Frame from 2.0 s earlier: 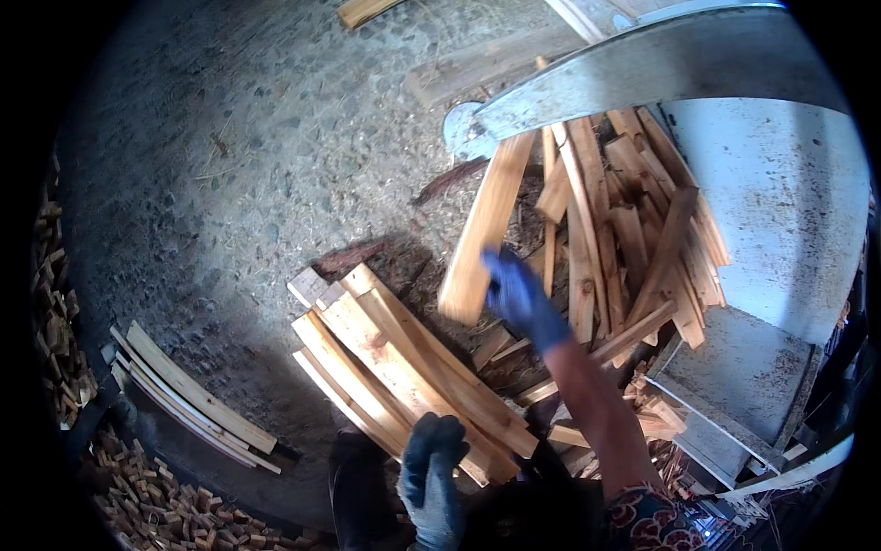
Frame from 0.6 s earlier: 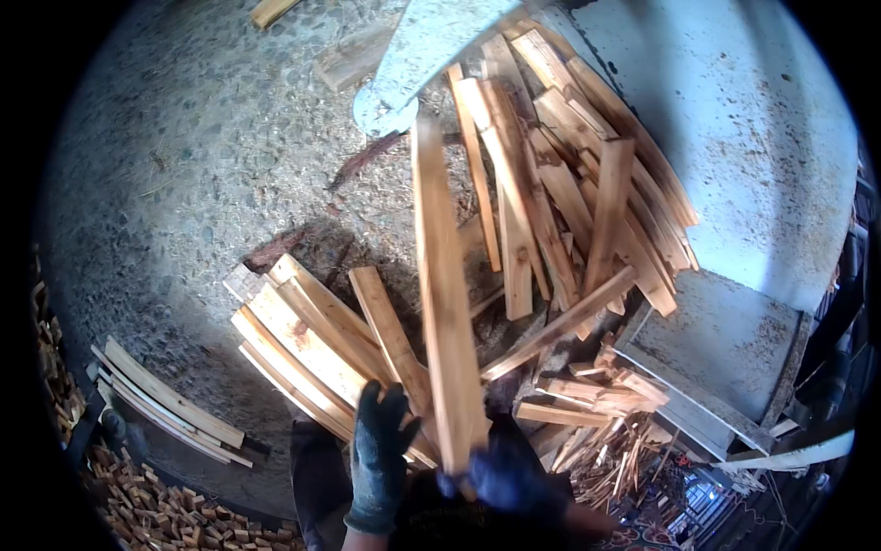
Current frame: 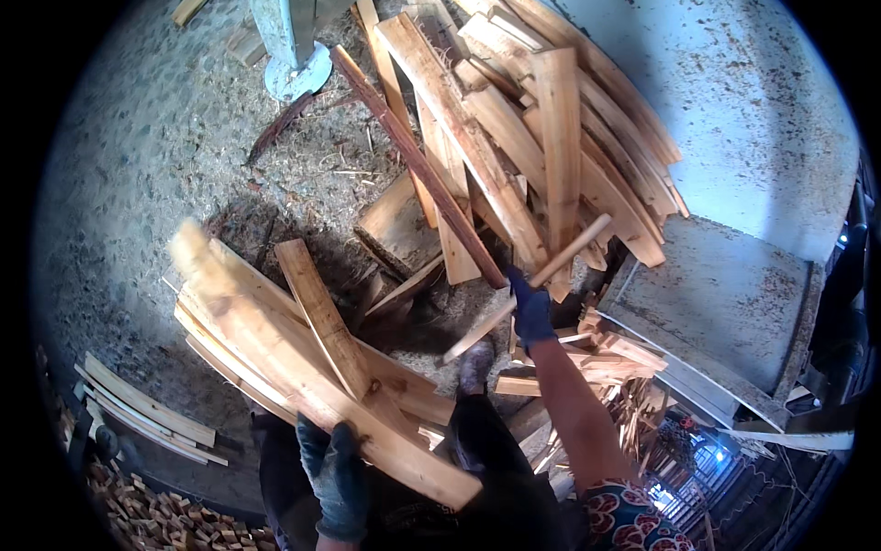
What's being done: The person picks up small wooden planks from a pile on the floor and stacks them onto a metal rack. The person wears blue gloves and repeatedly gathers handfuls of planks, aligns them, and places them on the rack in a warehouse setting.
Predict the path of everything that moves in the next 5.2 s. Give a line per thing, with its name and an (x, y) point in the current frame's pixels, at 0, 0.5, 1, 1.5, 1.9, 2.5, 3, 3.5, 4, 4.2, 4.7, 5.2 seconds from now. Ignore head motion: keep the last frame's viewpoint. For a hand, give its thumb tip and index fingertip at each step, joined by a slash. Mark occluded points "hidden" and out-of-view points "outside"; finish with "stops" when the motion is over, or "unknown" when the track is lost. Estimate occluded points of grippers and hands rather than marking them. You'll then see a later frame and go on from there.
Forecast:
wide wooden plank: (317, 379) (308, 397) (361, 313) stops
short narrow plank: (530, 287) (324, 302) (243, 351) (243, 351) (243, 351) (243, 351) (243, 351) (243, 351) (243, 351) (243, 351) (243, 351) hidden
long flat plank: (461, 138) (461, 138) (453, 119) (460, 319) (212, 412) (165, 394) stops
long bark-edged strip: (420, 165) (420, 165) (420, 165) (420, 165) (420, 165) (422, 145) (270, 375) (292, 401) (311, 379) (310, 383) (319, 376) (290, 396)
narrow wooden strip: (395, 103) (395, 103) (395, 103) (395, 103) (395, 103) (395, 103) (395, 103) (312, 341) (311, 377) (314, 386) (320, 381) (311, 391)
dark bark-covered offcut: (406, 287) (406, 287) (406, 287) (406, 287) (406, 287) (406, 287) (406, 287) (406, 287) (446, 306) (505, 366) (352, 389) (339, 387)
thin wooden stick: hidden hidden hidden hidden hidden (483, 308) (483, 308) (483, 308) (483, 308) (483, 308) (483, 308) (523, 342)
left hand: (340, 429)/(317, 400) (337, 437)/(312, 422) (311, 443)/(288, 424) (365, 411)/(361, 368) (217, 427)/(236, 411) (217, 450)/(214, 429) (309, 385)/(306, 358) (354, 437)/(339, 398) (364, 431)/(356, 416) (357, 425)/(347, 407) (395, 440)/(386, 410) (392, 447)/(387, 421)
right hand: (512, 280)/(510, 278) (372, 374)/(387, 317) (506, 232)/(532, 197) (529, 409)/(457, 409) (456, 350)/(458, 315) (467, 256)/(488, 211) (408, 254)/(437, 195) (430, 502)/(414, 471) (463, 270)/(458, 263) (511, 342)/(495, 337) (409, 494)/(412, 452) (511, 313)/(511, 311)

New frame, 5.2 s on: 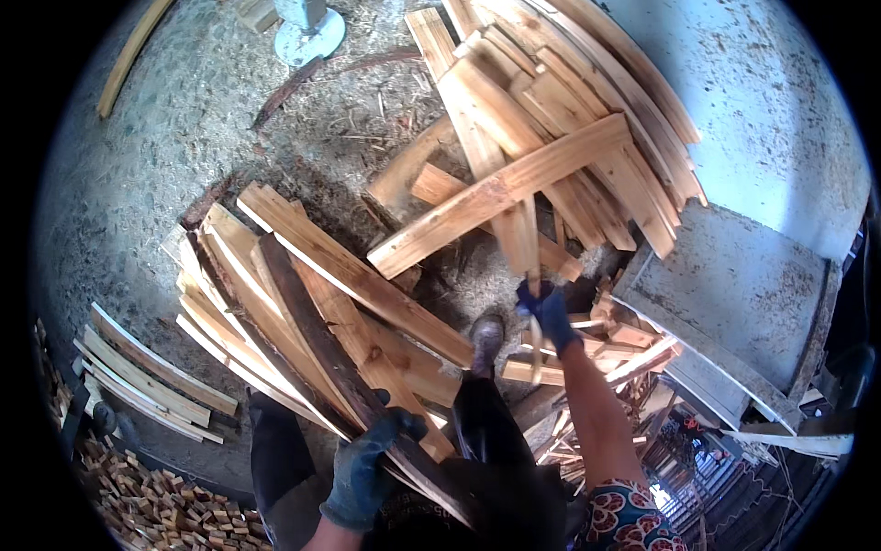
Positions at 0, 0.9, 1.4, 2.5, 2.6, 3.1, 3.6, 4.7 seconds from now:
long bark-edged strip: (282, 369) (431, 479) hidden hidden hidden hidden hidden hidden
narrow wooden strip: (300, 361) (516, 501) hidden hidden hidden hidden hidden hidden
dark bark-covered offcut: (335, 361) (454, 499) hidden hidden hidden hidden hidden hidden
thin wooden stick: (534, 324) (534, 499) hidden hidden hidden hidden hidden hidden
flat knotty plank: (498, 193) (498, 193) (498, 193) (291, 423) (286, 426) (283, 361) stops
bundle of wooden planks: (557, 131) (557, 131) (557, 131) (557, 131) (557, 131) (557, 131) (531, 178) (505, 181)
left hand: (389, 429)/(386, 401) (514, 548)/(518, 527) (483, 503)/(471, 479) (409, 475)/(411, 458) (388, 472)/(383, 456) (410, 329)/(395, 299) (505, 170)/(522, 168) (535, 234)/(531, 219)
right hand: (521, 294)/(521, 292) (487, 538)/(480, 472) (555, 494)/(561, 480) (414, 501)/(410, 433) (398, 492)/(400, 436) (660, 215)/(664, 202) (608, 238)/(605, 229) (586, 208)/(580, 192)

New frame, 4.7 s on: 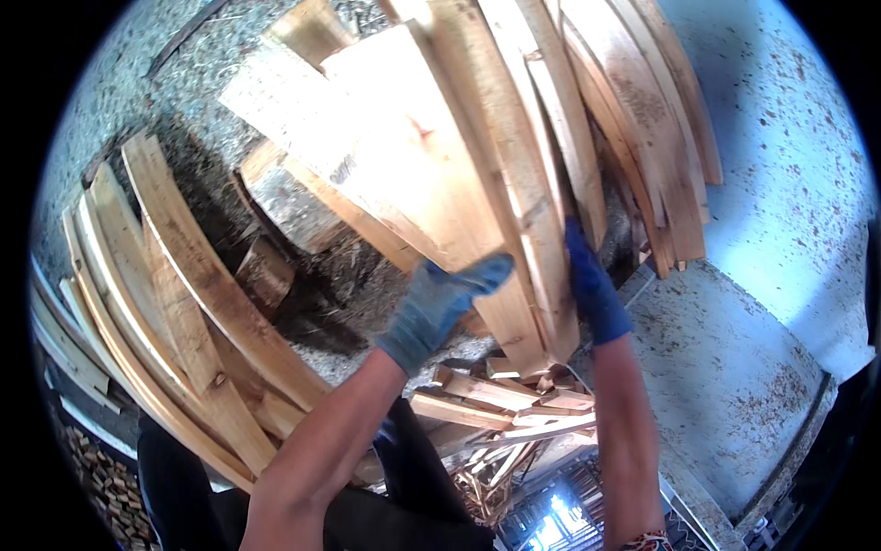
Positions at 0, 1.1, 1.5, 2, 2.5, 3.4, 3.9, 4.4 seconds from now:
bundle of wooden planks: (461, 179) (382, 532) (351, 549) (184, 501) (170, 377) (202, 361) (187, 353) (195, 343)
left hand: (477, 265)/(480, 241) (379, 543)/(381, 496) outside outside (176, 443)/(169, 411) (190, 399)/(157, 384) (182, 401)/(147, 388) (195, 416)/(153, 398)
right hand: (563, 242)/(560, 218) outside/(429, 531) outside outside (271, 442)/(231, 407) outside/(476, 537) (319, 420)/(332, 381) (373, 196)/(448, 125)

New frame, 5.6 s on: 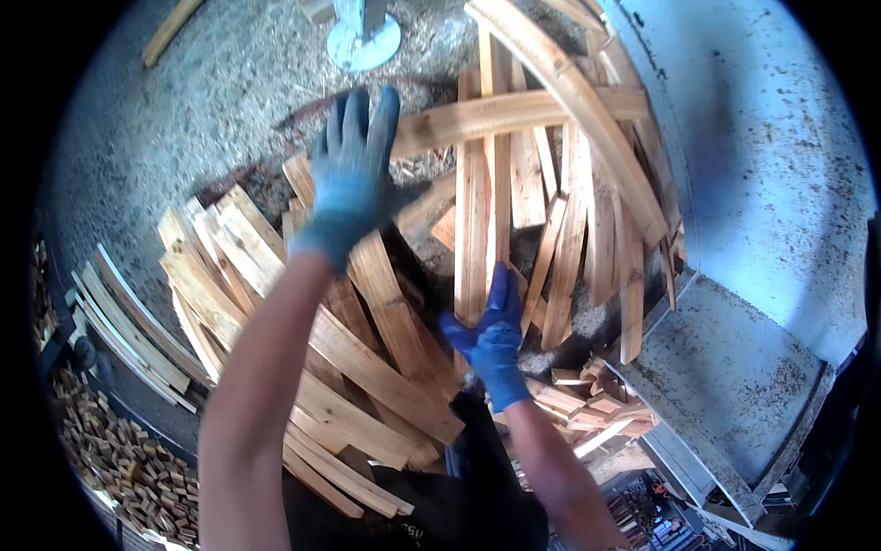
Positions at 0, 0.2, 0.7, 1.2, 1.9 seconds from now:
pair of wooden planks: (483, 200) (482, 200) (443, 381) (293, 416) (296, 415)
long pale plank: (516, 113) (507, 136) (360, 407) (272, 434) (271, 444)
thick wooden plank: (584, 107) (584, 107) (584, 107) (584, 107) (348, 148)
left hand: (415, 175)/(392, 85) (408, 213)/(400, 160) outside/(345, 527) (363, 498)/(357, 487) (330, 492)/(317, 472)
right hand: (450, 312)/(503, 263) (456, 309)/(505, 267) (457, 485)/(458, 453) (385, 528)/(384, 491) (383, 168)/(399, 135)

